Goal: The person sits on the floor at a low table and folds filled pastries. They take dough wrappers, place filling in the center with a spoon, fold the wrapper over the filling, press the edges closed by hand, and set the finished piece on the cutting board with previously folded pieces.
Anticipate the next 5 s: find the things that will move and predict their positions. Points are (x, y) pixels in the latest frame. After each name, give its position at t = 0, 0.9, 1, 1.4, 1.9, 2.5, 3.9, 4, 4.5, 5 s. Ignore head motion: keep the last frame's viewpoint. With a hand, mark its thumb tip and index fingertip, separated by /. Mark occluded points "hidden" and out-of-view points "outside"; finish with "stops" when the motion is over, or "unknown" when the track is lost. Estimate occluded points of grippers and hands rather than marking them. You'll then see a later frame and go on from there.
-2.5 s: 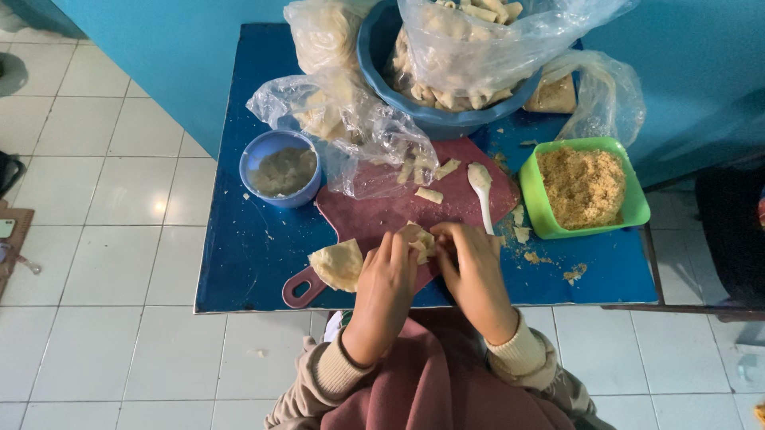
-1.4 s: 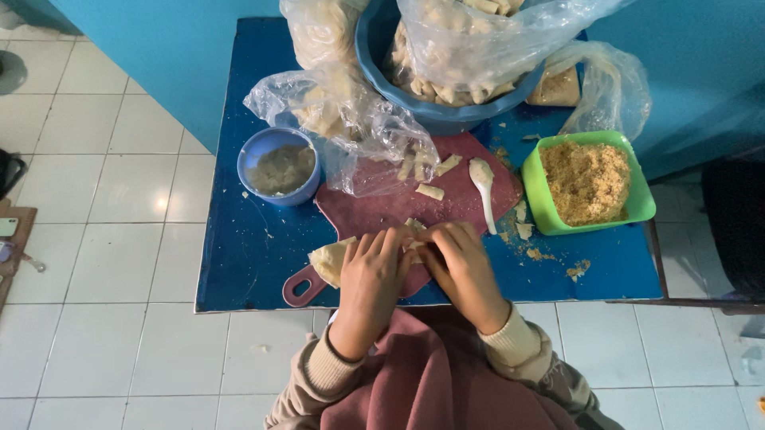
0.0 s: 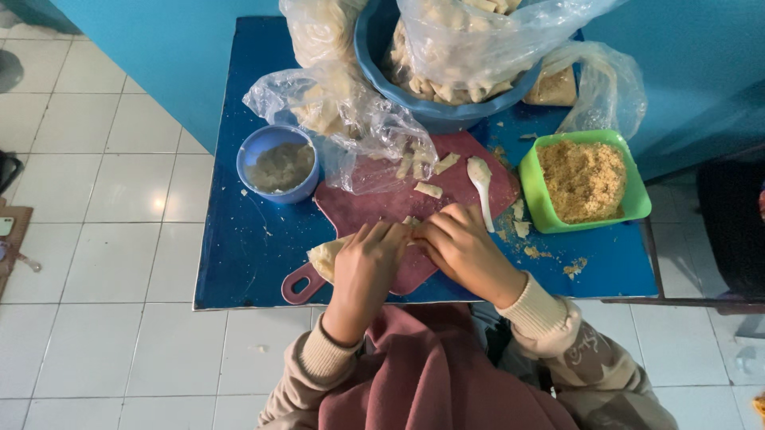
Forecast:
pale dough wrapper: (411, 231) (407, 224) (406, 221) (406, 214) (408, 208) (410, 205) (410, 205) (410, 205) (409, 193) (405, 167)
pale dough wrapper: hidden hidden hidden hidden hidden (350, 255) (283, 239) (277, 232) (389, 228) (406, 232)
left hand: (407, 237)/(403, 236) (399, 223)/(392, 204) (400, 222)/(393, 200) (340, 246)/(338, 231) (377, 289)/(365, 267) (347, 255)/(342, 254) (237, 225)/(240, 222) (238, 227)/(235, 216) (421, 231)/(414, 211) (427, 253)/(418, 233)
right hand: (420, 250)/(416, 235) (423, 249)/(414, 219) (422, 244)/(414, 212) (414, 221)/(406, 196) (406, 223)/(406, 210) (383, 290)/(357, 267) (375, 289)/(353, 264) (382, 289)/(357, 265) (423, 202)/(413, 189) (475, 200)/(489, 172)

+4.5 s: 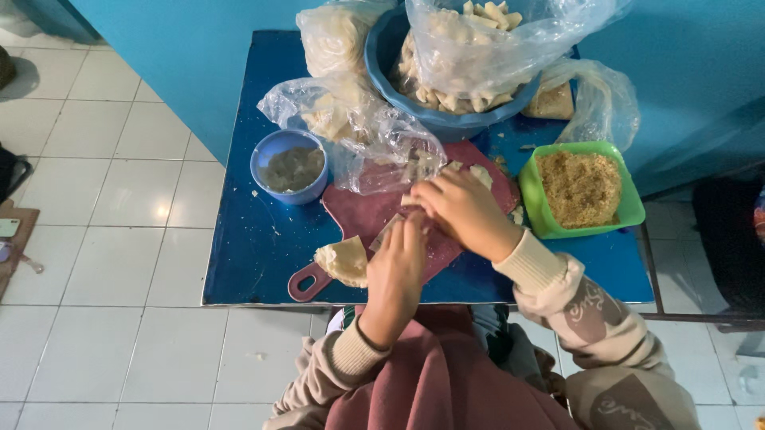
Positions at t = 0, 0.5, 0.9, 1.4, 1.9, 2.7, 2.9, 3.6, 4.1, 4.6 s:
white plastic spoon: (483, 182) (481, 189) (470, 196) (423, 229) (425, 229) (480, 186) stops
pale dough wrapper: (412, 199) (409, 174) stops
pale dough wrapper: (392, 234) (408, 238) (409, 242) (411, 249) (405, 249) (415, 245) stops
left hand: (424, 237)/(417, 217) (428, 259)/(421, 238) (421, 273)/(427, 246) (424, 292)/(426, 254) (423, 291)/(427, 254) (425, 289)/(429, 255) (416, 282)/(425, 257) (394, 267)/(401, 250) (390, 263)/(379, 245) (402, 270)/(377, 255)
right hand: (425, 210)/(416, 196) (476, 209)/(490, 182) (490, 212)/(485, 197) (449, 239)/(426, 227) (438, 249)/(415, 231) (478, 216)/(476, 207) (533, 200)/(532, 195) (561, 192)/(565, 191) (569, 190)/(572, 187) (423, 250)/(421, 239)

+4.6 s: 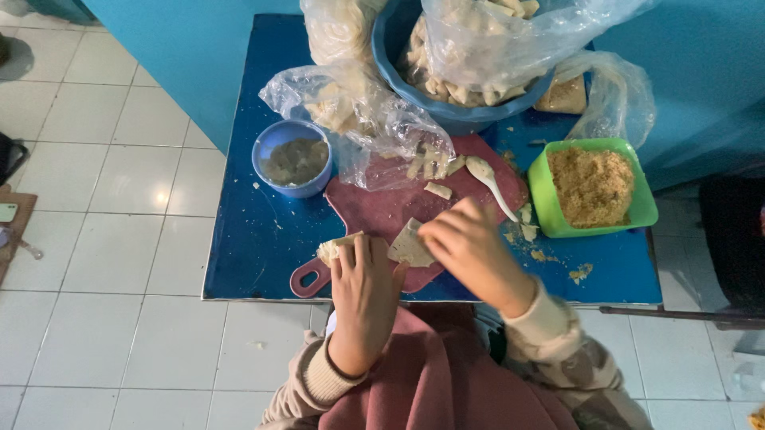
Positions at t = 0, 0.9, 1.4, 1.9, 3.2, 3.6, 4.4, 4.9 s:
pale dough wrapper: (412, 244) (412, 244) (421, 244) (417, 241) (416, 236) (416, 236) (417, 232) (410, 228)
left hand: (405, 265)/(380, 249) (391, 249)/(382, 251) (407, 257)/(407, 245) (412, 253)/(406, 245) (413, 243)/(406, 242) (409, 250)/(411, 242) (405, 252)/(410, 238) (400, 254)/(404, 222)
right hand: (426, 245)/(425, 233) (445, 245)/(450, 238) (436, 253)/(442, 243) (429, 252)/(427, 240) (427, 249)/(427, 240) (427, 257)/(422, 241) (431, 247)/(424, 231) (426, 258)/(416, 222)

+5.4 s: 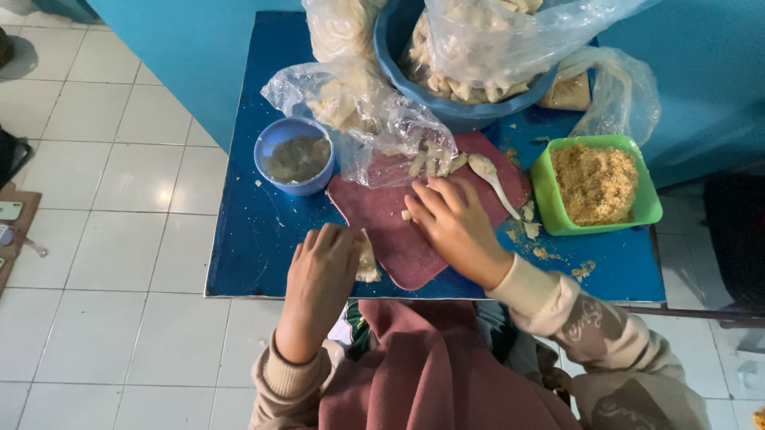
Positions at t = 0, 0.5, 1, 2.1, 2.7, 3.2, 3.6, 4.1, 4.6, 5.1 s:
white plastic spoon: (491, 179) (491, 179) (491, 179) (489, 174) (443, 221) (446, 214) (450, 209) (493, 172) stops
pale dough wrapper: (412, 215) (406, 184) stops
pale dough wrapper: hidden hidden (355, 245) (421, 221) (425, 237) stops
left hand: (356, 253)/(358, 238) (378, 278)/(372, 259) (369, 261)/(361, 254) (437, 232)/(433, 217) (408, 260)/(417, 244) (402, 262)/(415, 246) (401, 262)/(415, 245) (404, 250)/(402, 239) (401, 246)/(393, 236) (403, 243)/(389, 239)
right hand: (416, 222)/(411, 198) (404, 247)/(400, 232) (388, 276)/(379, 261) (488, 187)/(499, 163) (467, 237)/(440, 219) (449, 232)/(430, 213) (461, 226)/(447, 210) (494, 206)/(488, 192) (568, 205)/(571, 188) (578, 191)/(582, 190)

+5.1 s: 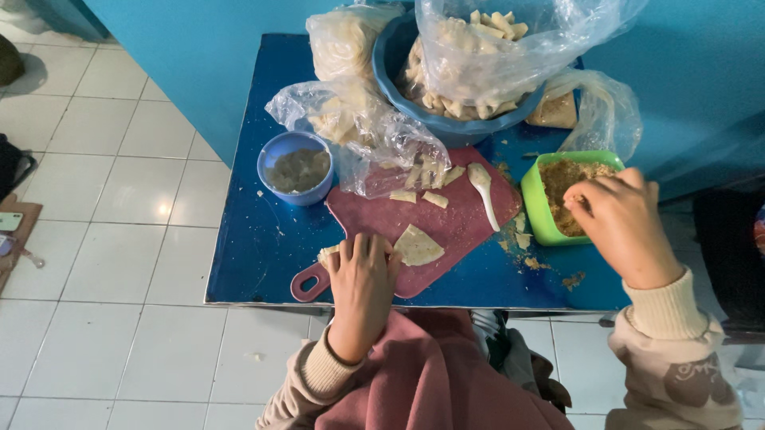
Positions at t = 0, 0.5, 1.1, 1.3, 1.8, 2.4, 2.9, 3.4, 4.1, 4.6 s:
left hand: (399, 254)/(385, 250) (402, 255)/(387, 252) (403, 251)/(395, 249) (404, 253)/(396, 248) (411, 255)/(407, 252) (409, 253)/(408, 249) (411, 255)/(405, 249) (400, 268)/(404, 258) (400, 266)/(404, 252) (398, 262)/(402, 249)
right hand: (569, 205)/(573, 204) (431, 246)/(431, 237) (414, 257)/(411, 247) (434, 249)/(437, 238) (435, 254)/(441, 245) (425, 253)/(431, 239) (423, 259)/(419, 247) (424, 274)/(417, 252) (421, 276)/(415, 244) (417, 274)/(416, 247)

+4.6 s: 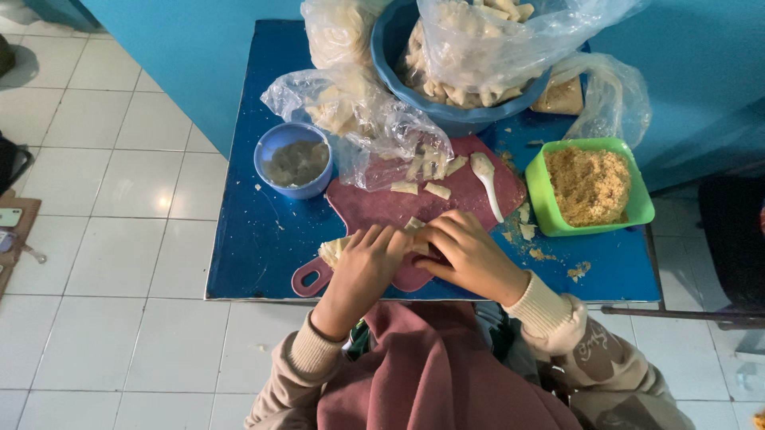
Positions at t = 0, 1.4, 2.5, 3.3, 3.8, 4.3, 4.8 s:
pale dough wrapper: (416, 235) (416, 228) (412, 218) (433, 197) (448, 182) stops
pale dough wrapper: hidden hidden hidden hidden (361, 248) (361, 249) (338, 244)
left hand: (399, 254)/(404, 241) (407, 237)/(409, 225) (345, 245)/(357, 231) (378, 281)/(372, 264) (375, 278)/(371, 266) (373, 277)/(369, 267) (316, 234)/(313, 227)
right hand: (419, 266)/(418, 238) (426, 239)/(424, 225) (419, 226)/(408, 211) (433, 214)/(428, 194) (395, 288)/(381, 276) stops

